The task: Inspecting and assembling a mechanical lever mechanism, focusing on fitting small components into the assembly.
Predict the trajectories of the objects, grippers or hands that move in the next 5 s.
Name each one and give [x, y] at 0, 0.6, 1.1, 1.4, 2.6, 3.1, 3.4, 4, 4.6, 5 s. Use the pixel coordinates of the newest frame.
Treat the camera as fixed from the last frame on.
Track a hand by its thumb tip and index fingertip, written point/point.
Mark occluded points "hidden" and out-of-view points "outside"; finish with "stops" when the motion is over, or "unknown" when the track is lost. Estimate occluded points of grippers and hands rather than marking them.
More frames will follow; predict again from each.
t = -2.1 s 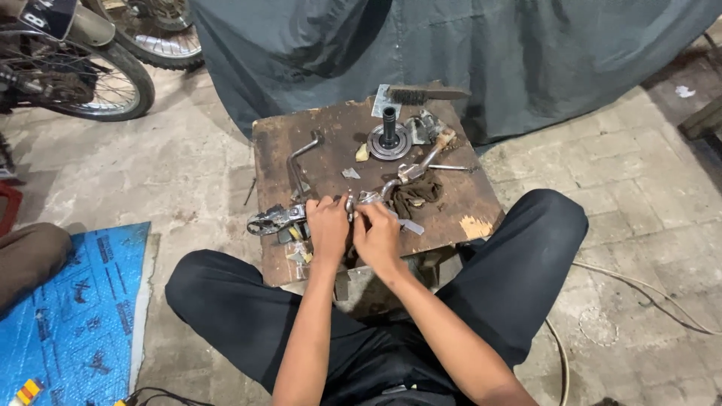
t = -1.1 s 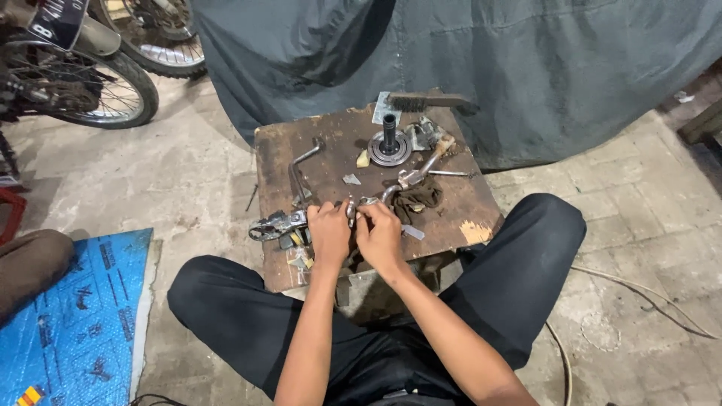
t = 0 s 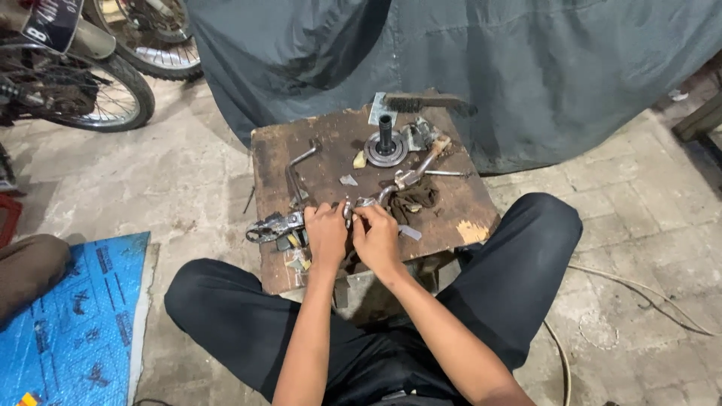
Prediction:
left hand: [337, 210]/[348, 201] [341, 210]/[346, 203] [340, 210]/[347, 204] [346, 211]/[348, 201] [353, 208]/[348, 209] [350, 211]/[348, 205] [350, 211]/[347, 207] [348, 211]/[348, 203] [340, 213]/[348, 200] [342, 215]/[350, 204]
right hand: [356, 218]/[353, 215] [350, 223]/[347, 221] [351, 216]/[348, 213] [352, 213]/[347, 210] [355, 205]/[351, 202] [355, 204]/[352, 200] [354, 209]/[351, 205] stops

